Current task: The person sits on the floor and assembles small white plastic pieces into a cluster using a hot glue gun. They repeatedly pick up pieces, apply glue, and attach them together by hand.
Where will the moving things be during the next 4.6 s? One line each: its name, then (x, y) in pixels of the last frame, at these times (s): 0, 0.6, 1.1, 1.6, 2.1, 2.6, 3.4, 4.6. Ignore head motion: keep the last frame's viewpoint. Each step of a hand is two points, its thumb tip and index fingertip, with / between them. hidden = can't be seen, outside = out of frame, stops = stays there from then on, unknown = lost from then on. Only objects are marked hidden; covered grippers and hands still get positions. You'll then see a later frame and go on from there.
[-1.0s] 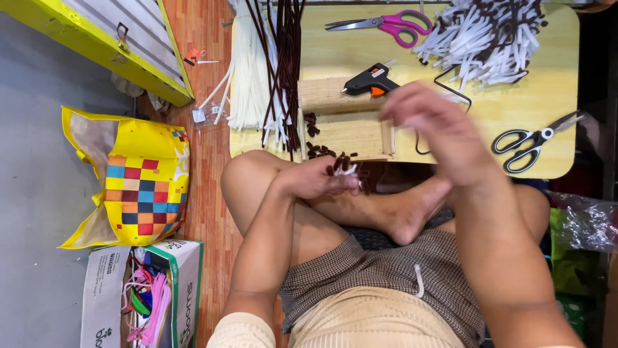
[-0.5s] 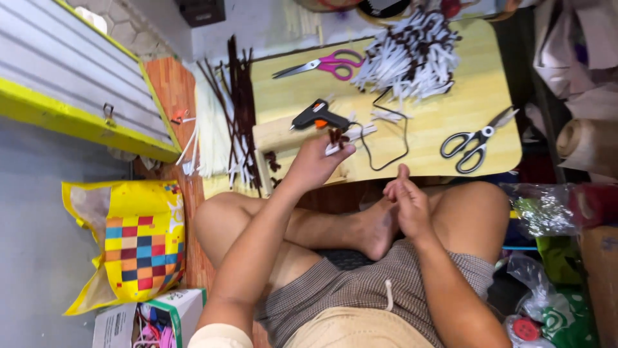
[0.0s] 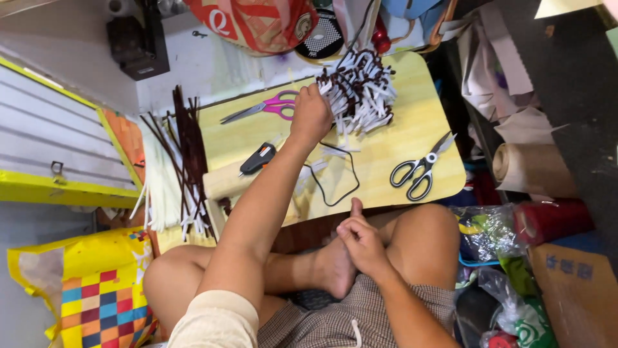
small bunch of short white pipe cleaner pieces: (337, 151) (337, 151) (337, 151) (336, 156) (272, 233) (266, 243) (261, 244) (273, 237)
left hand: (324, 101)/(316, 92) (295, 128)/(285, 143) (270, 236)/(272, 234) (259, 217)/(262, 216) (255, 241)/(257, 236) (255, 245)/(252, 238) (242, 246)/(241, 246) (256, 245)/(255, 241)
right hand: (339, 225)/(343, 236) (347, 213)/(351, 207) (338, 167)/(335, 150) (335, 166)/(342, 165) (275, 233)/(274, 229) (266, 243)/(265, 238) (265, 248)/(267, 241) (274, 242)/(278, 236)

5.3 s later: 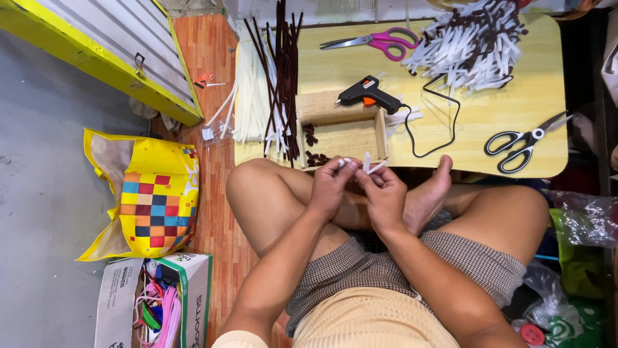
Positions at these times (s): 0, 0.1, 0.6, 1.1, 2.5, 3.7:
small bunch of short white pipe cleaner pieces: (364, 165) (367, 165) (362, 167) (356, 168) (354, 171) (347, 173)
left hand: (356, 163)/(361, 160) (340, 154)/(349, 153) (354, 166)/(356, 158) (351, 162)/(351, 160) (356, 172)/(355, 168) (358, 174)/(358, 167)
right hand: (357, 169)/(363, 164) (365, 167)/(368, 162) (362, 174)/(362, 169) (358, 175)/(359, 171) (360, 179)/(357, 178) (360, 183)/(356, 199)

